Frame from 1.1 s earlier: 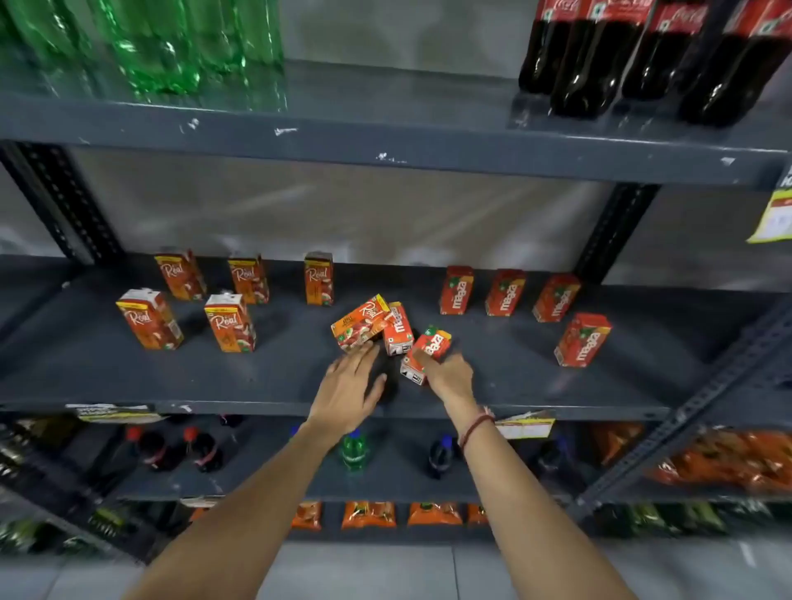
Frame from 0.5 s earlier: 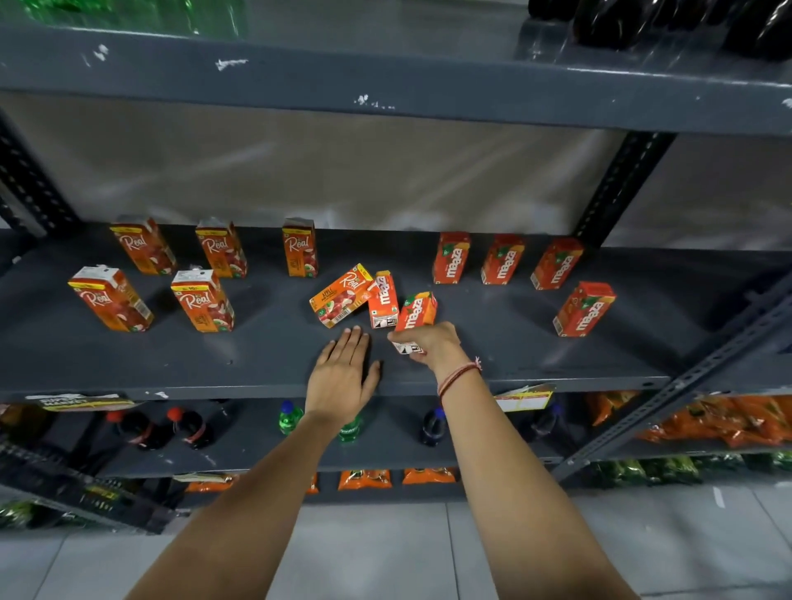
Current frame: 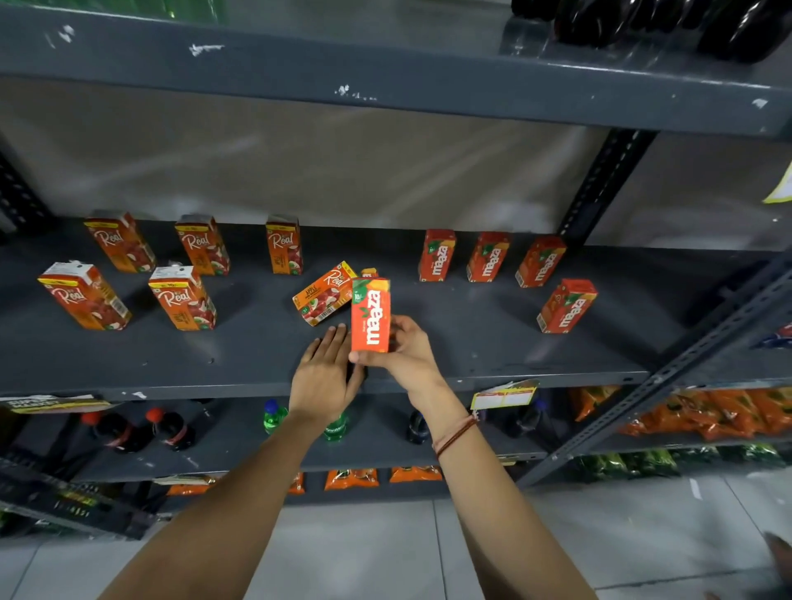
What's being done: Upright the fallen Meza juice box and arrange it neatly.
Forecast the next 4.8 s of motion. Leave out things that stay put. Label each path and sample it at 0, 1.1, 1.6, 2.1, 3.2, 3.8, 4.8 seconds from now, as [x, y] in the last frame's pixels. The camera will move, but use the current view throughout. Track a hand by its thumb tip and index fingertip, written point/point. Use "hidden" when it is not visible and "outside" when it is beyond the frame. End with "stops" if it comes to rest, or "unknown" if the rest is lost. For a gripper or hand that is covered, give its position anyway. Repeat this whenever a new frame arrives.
red Maaza juice box: [371, 315] [500, 298] [506, 301] stops
red Maaza juice box: [370, 273] [370, 273] [370, 273] [367, 294] [372, 306] [356, 323] [447, 301]
right hand: [347, 357]/[379, 323] [482, 327]/[505, 301] [488, 329]/[520, 319] [357, 300]/[366, 310] [356, 335]/[374, 319] [349, 353]/[368, 328] [440, 330]/[456, 312]

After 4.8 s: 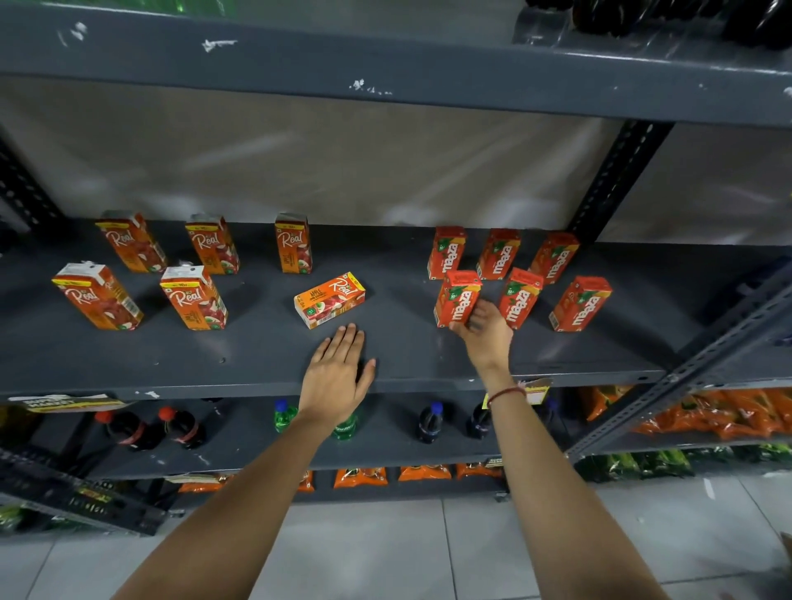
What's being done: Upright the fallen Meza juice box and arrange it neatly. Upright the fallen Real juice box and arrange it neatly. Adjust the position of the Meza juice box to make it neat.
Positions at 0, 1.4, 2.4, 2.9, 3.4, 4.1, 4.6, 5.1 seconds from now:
orange Real juice box: [329, 299] [315, 293] [309, 297] [298, 297] [283, 294] stops
left hand: [372, 358]/[357, 334] [265, 352]/[257, 335] [264, 352]/[257, 336] [265, 352]/[257, 338] [264, 351]/[256, 334] [421, 347]/[403, 318] [475, 317]/[434, 302] [471, 322]/[449, 320]
right hand: [450, 328]/[466, 310] [286, 315]/[326, 302] [294, 324]/[320, 292] [291, 326]/[308, 303] [279, 322]/[297, 299] [489, 331]/[507, 333] [490, 313]/[521, 312] [494, 324]/[516, 318]

